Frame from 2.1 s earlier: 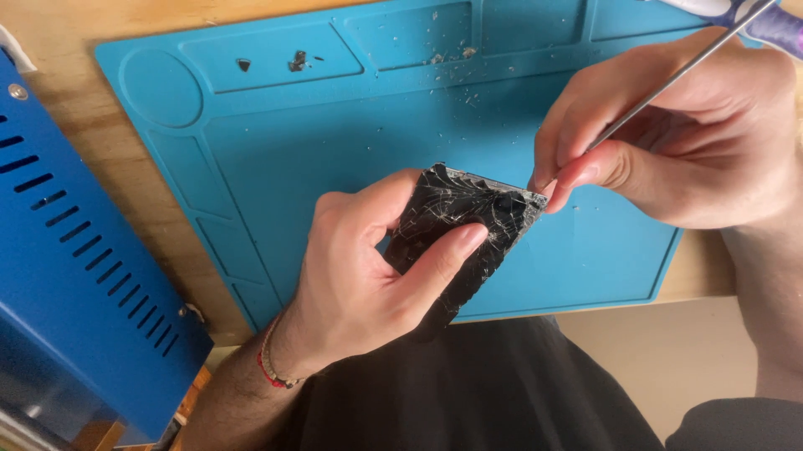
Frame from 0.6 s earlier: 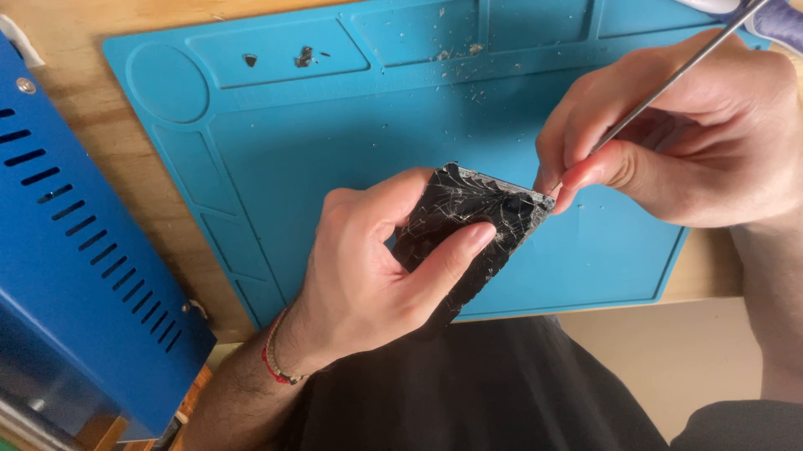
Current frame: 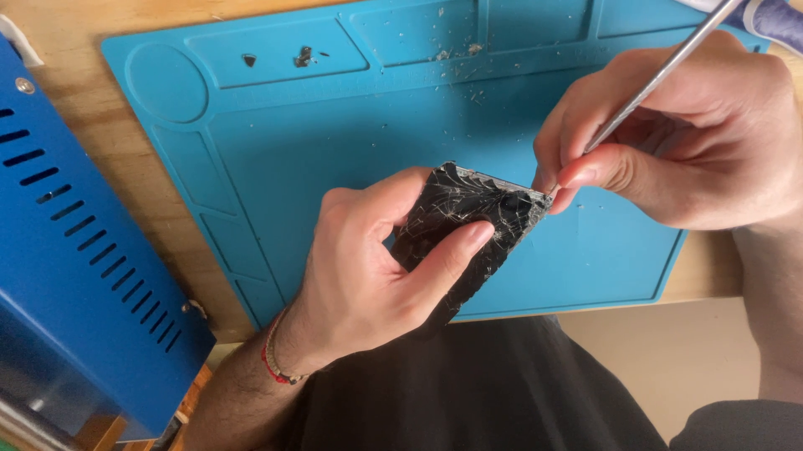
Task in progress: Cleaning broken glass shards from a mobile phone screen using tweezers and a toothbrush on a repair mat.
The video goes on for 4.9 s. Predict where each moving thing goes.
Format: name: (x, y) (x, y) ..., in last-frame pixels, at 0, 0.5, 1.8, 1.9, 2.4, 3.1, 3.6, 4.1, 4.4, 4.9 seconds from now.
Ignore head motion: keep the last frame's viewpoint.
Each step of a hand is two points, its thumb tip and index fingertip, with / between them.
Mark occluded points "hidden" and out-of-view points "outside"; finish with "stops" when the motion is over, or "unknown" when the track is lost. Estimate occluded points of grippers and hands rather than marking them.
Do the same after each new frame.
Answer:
metal scalpel: (641, 96) (646, 95) (657, 95) stops
left hand: (487, 226)/(470, 219) (482, 223)/(482, 204) (482, 222)/(442, 239) (483, 222)/(422, 249) (481, 221)/(417, 250) (481, 221)/(425, 245) (472, 214)/(426, 239) (484, 222)/(463, 227) (481, 220)/(413, 248) (480, 220)/(434, 241)
right hand: (576, 171)/(566, 160) (578, 166)/(570, 157) (575, 163)/(572, 157) (575, 164)/(568, 159) (572, 167)/(564, 161) (576, 160)/(571, 154) (591, 166)/(579, 154) (580, 166)/(571, 160) (575, 169)/(568, 164) (576, 162)/(569, 158)

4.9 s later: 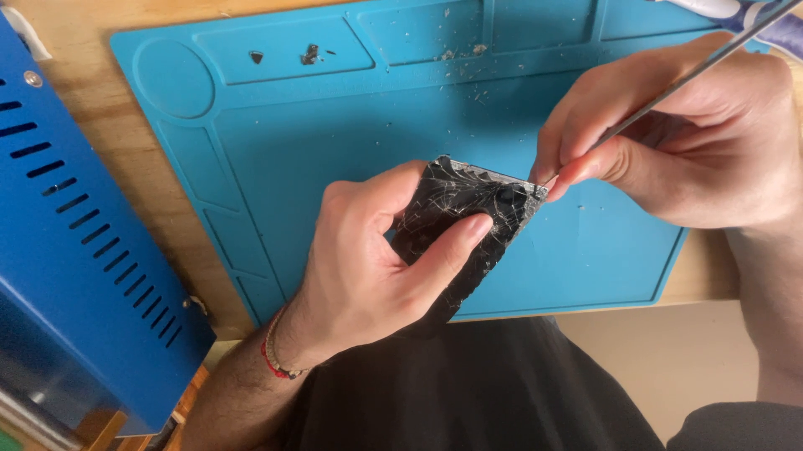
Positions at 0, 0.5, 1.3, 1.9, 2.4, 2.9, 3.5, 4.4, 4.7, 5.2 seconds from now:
cracked black phone screen: (463, 237) (462, 237) (460, 235) (462, 235) (462, 235) (460, 236) (462, 237) (460, 259) (512, 302) (540, 268)
metal scalpel: (662, 96) (658, 96) (655, 99) (659, 98) (662, 100) (661, 99) (668, 101) (644, 175) (660, 229) (658, 213)
left hand: (484, 218)/(437, 238) (484, 218)/(463, 225) (484, 216)/(426, 242) (483, 217)/(434, 240) (485, 216)/(470, 216) (483, 217)/(431, 240) (484, 219)/(416, 244) (477, 254)/(462, 235) (498, 322)/(488, 280) (543, 304)/(514, 271)
right hand: (578, 161)/(571, 157) (583, 161)/(576, 161) (573, 166)/(570, 164) (574, 166)/(569, 159) (573, 168)/(570, 162) (576, 168)/(569, 163) (577, 170)/(577, 168) (567, 195)/(543, 175) (567, 259)/(561, 210) (566, 202)/(559, 195)

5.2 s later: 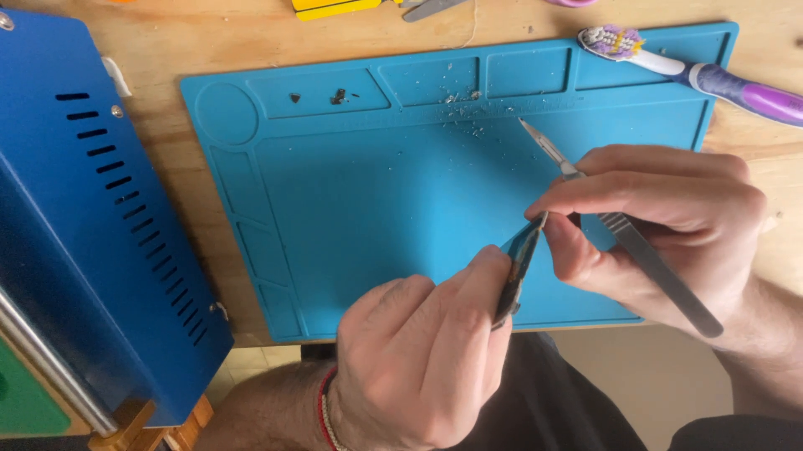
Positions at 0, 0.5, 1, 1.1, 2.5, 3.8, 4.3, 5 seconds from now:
cracked black phone screen: (518, 267) (449, 257) (447, 245) (450, 248) (461, 247) stops
metal scalpel: (616, 223) (611, 173) (659, 171) (657, 151) (635, 127) (639, 132) stops
left hand: (516, 289)/(495, 267) (465, 238)/(458, 220) (466, 223)/(457, 221) (470, 225)/(463, 218) (485, 227)/(452, 240) (486, 227)/(435, 251) (485, 228)/(442, 246) (486, 229)/(428, 250)
right hand: (541, 214)/(537, 209) (533, 167)/(551, 185) (594, 147)/(566, 126) (574, 141)/(572, 108) (560, 186)/(564, 171) (568, 189)/(567, 188) (567, 187)/(575, 175) (557, 196)/(563, 185)

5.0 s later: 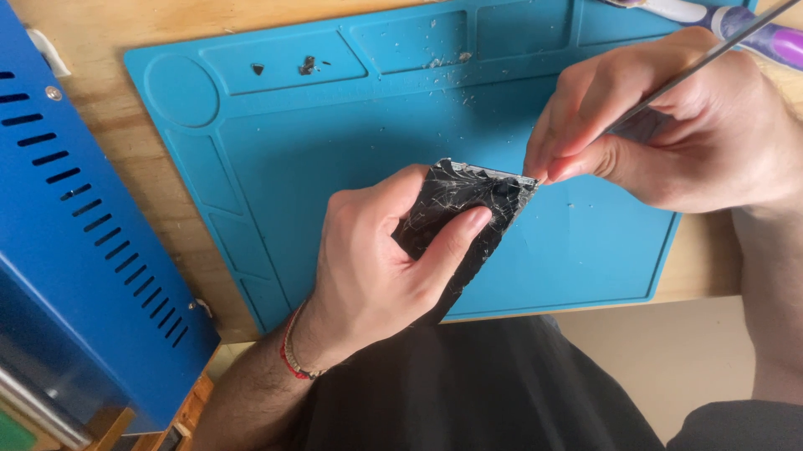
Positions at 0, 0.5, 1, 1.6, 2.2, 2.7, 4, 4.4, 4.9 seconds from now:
metal scalpel: (654, 96) (659, 98) (652, 95) (657, 100) (658, 98) (665, 104) (662, 101) (661, 103) (664, 109)
left hand: (483, 212)/(419, 237) (482, 210)/(424, 235) (482, 211)/(427, 236) (469, 201)/(464, 192) (478, 209)/(463, 206) (481, 212)/(429, 236) (480, 210)/(434, 231) (479, 209)/(419, 236) (470, 202)/(467, 191)
right hand: (561, 171)/(568, 159) (564, 169)/(563, 167) (567, 165)/(571, 153) (563, 173)/(564, 177) (563, 167)/(561, 155) (570, 163)/(560, 170) (558, 168)/(557, 167) (556, 168)/(553, 165) (566, 181)/(561, 183)

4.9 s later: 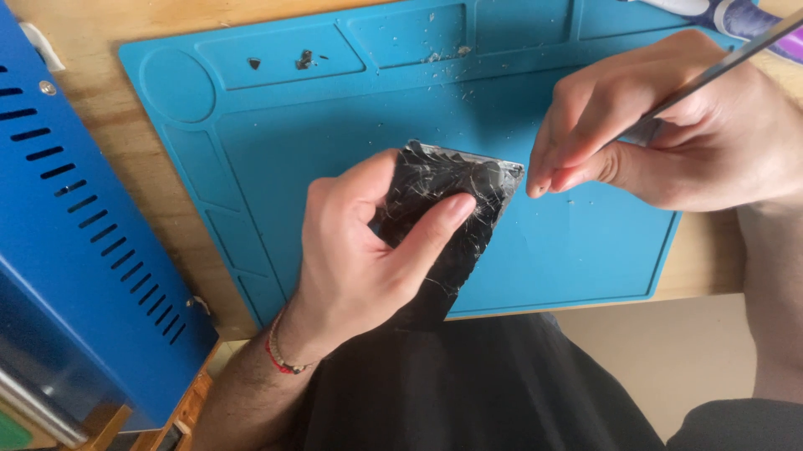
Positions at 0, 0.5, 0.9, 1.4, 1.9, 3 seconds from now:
cracked black phone screen: (444, 227) (444, 227) (451, 248) (512, 288) (513, 285) (484, 238)
metal scalpel: (668, 101) (654, 34) (685, 137) (653, 215) (657, 224) (625, 192)
left hand: (468, 197)/(466, 186) (471, 199)/(460, 200) (467, 248)/(453, 227) (497, 294)/(493, 275) (501, 296)/(494, 281) (486, 250)/(476, 240)
right hand: (567, 176)/(561, 178) (594, 86)/(591, 84) (575, 162)/(533, 162) (552, 233)/(542, 213) (557, 214)/(537, 212) (529, 190)/(526, 194)

